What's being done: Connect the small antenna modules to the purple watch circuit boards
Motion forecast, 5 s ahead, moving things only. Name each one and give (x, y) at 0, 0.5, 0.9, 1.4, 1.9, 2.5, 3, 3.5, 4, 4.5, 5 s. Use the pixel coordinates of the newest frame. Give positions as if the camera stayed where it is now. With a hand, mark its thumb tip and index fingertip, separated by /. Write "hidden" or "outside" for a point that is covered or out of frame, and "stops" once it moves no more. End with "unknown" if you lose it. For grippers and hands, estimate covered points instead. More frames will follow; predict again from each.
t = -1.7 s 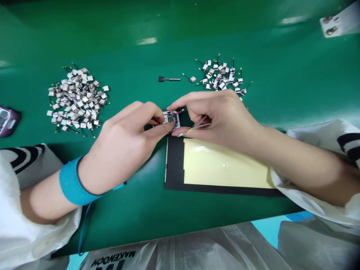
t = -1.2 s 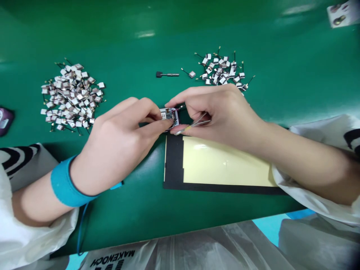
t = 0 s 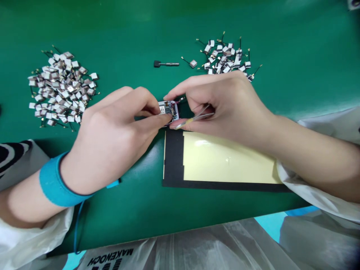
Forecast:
metal tweezers with yellow tape: (199, 117) hidden hidden (212, 88) (227, 107) (227, 107) hidden hidden hidden hidden hidden
small metal pressing tool with black grip: (166, 64) (166, 64) (166, 64) (166, 64) (158, 57) (174, 63) hidden (171, 104) (177, 90) (183, 86) (183, 87)
left hand: (164, 122)/(161, 117) (167, 121)/(164, 120) (160, 122)/(168, 118) (158, 119)/(165, 119) (153, 118)/(164, 118) (156, 119)/(165, 118) (161, 123)/(169, 120) (164, 120)/(166, 118) (164, 120)/(166, 119) (171, 120)/(166, 117) (171, 118)/(166, 117)
right hand: (174, 122)/(214, 117) (222, 38)/(209, 85) unknown

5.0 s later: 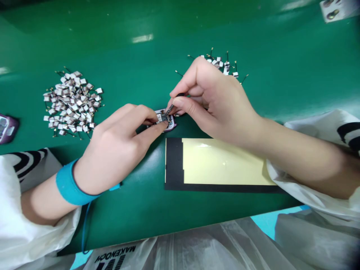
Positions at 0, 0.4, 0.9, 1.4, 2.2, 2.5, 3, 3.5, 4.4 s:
small metal pressing tool with black grip: (172, 106) (171, 106) (167, 109) (167, 112) (170, 113) (171, 114) (172, 113) hidden hidden
right hand: (174, 100)/(179, 101) (174, 100)/(178, 100) (174, 101)/(177, 100) (173, 103)/(177, 101) (174, 104)/(180, 103) (176, 104)/(180, 104) (176, 104)/(179, 103) (176, 108)/(175, 121) (168, 120)/(163, 124)

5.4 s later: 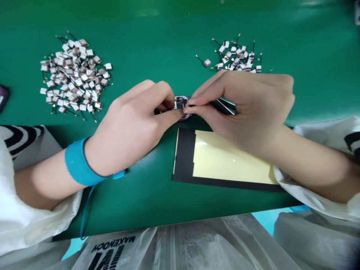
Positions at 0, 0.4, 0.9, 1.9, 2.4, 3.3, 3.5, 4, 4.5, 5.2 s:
purple watch case with circuit board: (178, 108) (177, 109) (168, 112) (182, 113) (188, 120) (189, 115) (189, 120) (187, 124) (182, 121) (186, 123)
left hand: (180, 112)/(172, 114) (176, 115)/(174, 121) (152, 98)/(182, 59) (180, 127)/(189, 60) (189, 136)/(202, 65) (193, 137)/(183, 73) (193, 141)/(183, 81) (192, 142)/(186, 89) (191, 136)/(183, 89) (214, 60)/(205, 67)

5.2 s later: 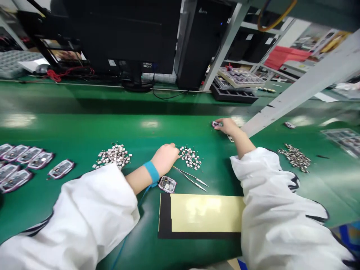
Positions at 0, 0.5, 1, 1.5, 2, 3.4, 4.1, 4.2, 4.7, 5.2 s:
purple watch case with circuit board: (217, 124) (195, 131) (180, 143) (163, 158) (158, 161) (156, 161) (159, 163) stops
left hand: (178, 156)/(176, 157) (180, 158)/(181, 158) (176, 164)/(175, 162) (151, 163)/(153, 164) (145, 156)/(148, 156) (155, 167)/(160, 167) stops
right hand: (213, 125)/(215, 123) (194, 136)/(190, 125) (178, 148)/(176, 139) (156, 159)/(166, 155) (162, 168)/(158, 164) (159, 171)/(157, 161) stops

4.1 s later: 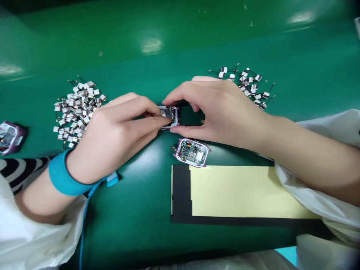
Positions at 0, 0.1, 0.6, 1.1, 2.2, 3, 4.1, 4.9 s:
purple watch case with circuit board: (168, 118) (168, 117) (168, 118) (168, 118) (168, 117) (164, 117) (164, 119) (159, 116)
left hand: (164, 127)/(170, 122) (164, 127)/(169, 121) (165, 125)/(167, 121) (166, 124)/(168, 122) (164, 124)/(171, 122) (161, 125)/(169, 123) (160, 122)/(160, 128) (162, 128)/(166, 120)
right hand: (171, 128)/(167, 108) (172, 127)/(168, 108) (172, 129)/(168, 109) (172, 129)/(168, 110) (172, 130)/(169, 108) (181, 98)/(169, 93) (175, 120)/(173, 128) (175, 96)/(185, 99)

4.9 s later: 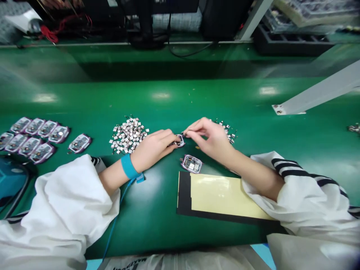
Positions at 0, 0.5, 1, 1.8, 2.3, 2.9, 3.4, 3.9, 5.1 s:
purple watch case with circuit board: (177, 140) (177, 149) (182, 144) (187, 150) (190, 149) (192, 150) (191, 151) (192, 155) (217, 178)
left hand: (178, 147)/(180, 143) (170, 150)/(186, 130) (181, 151)/(185, 122) (184, 159)/(192, 124) (190, 160)/(189, 127) (193, 163)/(185, 130) (193, 165)/(185, 132) (193, 168)/(188, 138) (212, 198)/(210, 145)
right hand: (189, 132)/(193, 134) (184, 144)/(181, 147) (188, 142)/(185, 143) (188, 142)/(188, 146) (198, 138)/(190, 142) (190, 141)/(191, 145) (194, 143)/(192, 144) (192, 151)/(191, 153) (271, 195)/(278, 168)

